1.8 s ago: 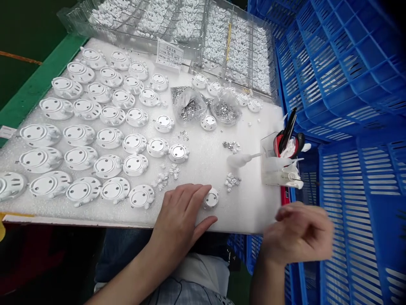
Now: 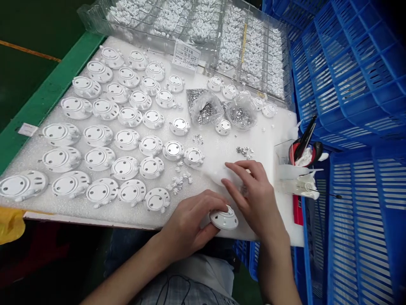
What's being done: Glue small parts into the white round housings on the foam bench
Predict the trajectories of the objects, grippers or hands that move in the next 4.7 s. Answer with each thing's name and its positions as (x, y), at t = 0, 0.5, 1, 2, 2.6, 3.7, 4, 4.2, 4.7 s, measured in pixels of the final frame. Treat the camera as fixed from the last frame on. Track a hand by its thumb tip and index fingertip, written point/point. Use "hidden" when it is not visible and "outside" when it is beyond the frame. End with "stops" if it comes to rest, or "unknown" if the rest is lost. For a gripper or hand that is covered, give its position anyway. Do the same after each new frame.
white round housing: (223, 218) (221, 211) stops
translucent glue bottle: (221, 176) (295, 170) (288, 190) (273, 199) stops
left hand: (222, 214)/(228, 216) (220, 209)/(225, 209) (217, 205)/(227, 206) (219, 207)/(228, 208) stops
right hand: (226, 179)/(224, 169) (303, 175)/(284, 170) (307, 174)/(284, 193) (278, 188)/(269, 210) (277, 184)/(268, 209) (282, 184)/(271, 210) (278, 185)/(267, 209) (279, 186)/(268, 211) (281, 185)/(270, 211)

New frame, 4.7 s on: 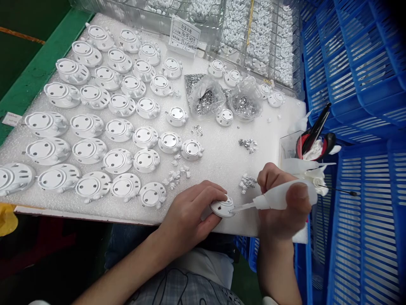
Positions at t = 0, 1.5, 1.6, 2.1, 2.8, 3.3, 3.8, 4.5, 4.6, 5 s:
white round housing: (223, 206) (223, 208) (222, 209) (219, 212) (219, 215) (217, 216) (213, 214) (215, 215) (215, 212) (223, 215)
translucent glue bottle: (282, 197) (309, 160) (288, 159) (231, 130) (223, 126) stops
tiny silver metal part: hidden hidden hidden hidden hidden (198, 133) (223, 181) (223, 182) (223, 180) (236, 193)
left hand: (218, 204)/(228, 205) (217, 205)/(227, 206) (217, 205)/(227, 207) (209, 207)/(221, 210) (207, 210)/(221, 212) (206, 210)/(220, 213) (216, 210)/(218, 211) (218, 212)/(219, 211) (217, 209)/(222, 208) (219, 211)/(235, 201)
right hand: (291, 181)/(275, 208) (323, 166)/(281, 166) (300, 162)/(276, 153) (225, 132)/(231, 124) (200, 138)/(200, 144) (203, 135)/(202, 144) (225, 184)/(224, 189) (225, 181)/(223, 185) (227, 181)/(225, 186) (238, 189)/(240, 199)

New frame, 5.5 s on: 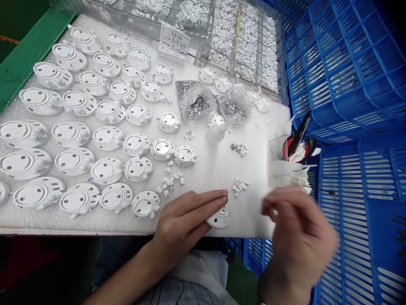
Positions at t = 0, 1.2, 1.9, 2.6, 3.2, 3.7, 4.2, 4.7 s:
white round housing: (217, 217) (217, 219) (215, 220) (225, 227) (230, 231) (233, 232) (239, 233) (222, 210)
thin metal rod: (308, 187) (326, 208) (281, 197) (313, 181) stops
tiny silver metal part: (226, 196) (236, 199) (236, 199) (243, 206) (244, 210) (242, 205) (250, 208) (236, 213)
left hand: (209, 210)/(230, 203) (222, 211)/(239, 206) (222, 211)/(240, 207) (231, 219)/(250, 215) (237, 227)/(254, 217) (231, 226)/(252, 216) (231, 225)/(250, 222) (218, 201)/(227, 210)
right hand: (276, 197)/(267, 206) (388, 207)/(338, 177) (342, 183)/(315, 201) (375, 191)/(364, 199) (240, 219)/(245, 216) (241, 211)/(243, 206) (251, 207)/(252, 210) (239, 214)/(240, 219)

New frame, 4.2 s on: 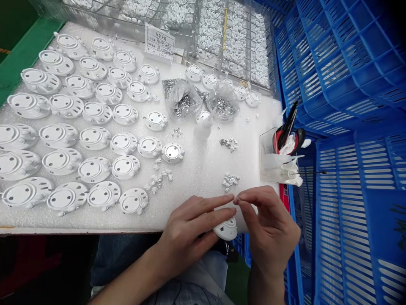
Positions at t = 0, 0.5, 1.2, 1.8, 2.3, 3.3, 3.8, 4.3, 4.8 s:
white round housing: (225, 226) (207, 203) (206, 204) (206, 206) (207, 209) (208, 204) (214, 206) stops
tiny silver metal part: (237, 201) (222, 206) (219, 205) (219, 206) (220, 208) (220, 204) (226, 206) hidden hidden
left hand: (217, 218)/(236, 215) (204, 195)/(211, 203) (205, 197)/(213, 205) (203, 200)/(214, 208) (207, 204)/(217, 211) (202, 199)/(214, 205) (208, 202)/(218, 203) (215, 204)/(210, 206) (215, 206)/(211, 205)
right hand: (238, 200)/(238, 203) (225, 207)/(224, 211) (220, 204)/(219, 208) (219, 207)/(218, 209) (219, 208)/(219, 212) (220, 203)/(220, 207) (229, 203)/(229, 204) (216, 206)/(217, 201) (217, 205)/(218, 202)

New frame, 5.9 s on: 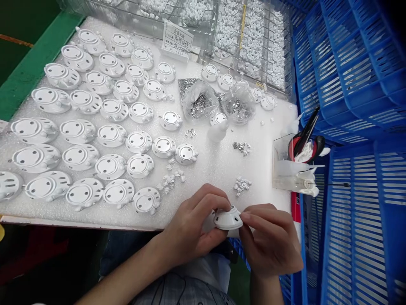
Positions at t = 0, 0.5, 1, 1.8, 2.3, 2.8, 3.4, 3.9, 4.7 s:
white round housing: (228, 219) (210, 271) (205, 243) (202, 231) (211, 219) (223, 221) (221, 220) (218, 215) (217, 213)
small white plastic part: hidden hidden (192, 180) (192, 177) (234, 204) (235, 220) (228, 218) (224, 211) (224, 209)
left hand: (229, 217)/(232, 218) (223, 281)/(216, 269) (213, 242)/(211, 239) (205, 227)/(205, 227) (209, 214)/(216, 217) (216, 214)/(230, 218) (216, 215)/(229, 220) (211, 211)/(223, 208) (212, 211)/(226, 210)
right hand: (235, 219)/(242, 214) (186, 187)/(187, 180) (202, 179)/(199, 184) (195, 177)/(187, 177) (229, 207)/(231, 201) (231, 222)/(229, 218) (230, 223)/(224, 216) (222, 216)/(230, 215) (223, 217)/(227, 215)

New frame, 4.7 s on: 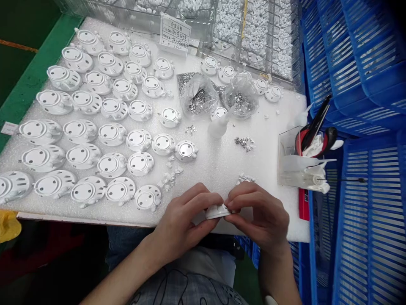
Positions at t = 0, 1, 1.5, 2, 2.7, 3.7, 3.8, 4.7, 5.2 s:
white round housing: (217, 211) (224, 214) (222, 220) (222, 219) (210, 227) (214, 202) stops
translucent glue bottle: (218, 125) (218, 125) (218, 125) (218, 125) (218, 125) (279, 175) (278, 178) (269, 181) (268, 183)
left hand: (213, 208)/(226, 208) (229, 233)/(232, 205) (231, 243)/(239, 213) (232, 246)/(244, 211) (219, 271)/(214, 215) (210, 185)/(211, 196) (212, 186)/(212, 197) stops
right hand: (223, 215)/(227, 213) (228, 209)/(230, 206) (227, 213)/(228, 209) (228, 212)/(229, 213) (233, 140)/(240, 149) (274, 165)/(271, 184) (268, 170)/(268, 192) (258, 173)/(263, 195) (256, 173)/(263, 199)

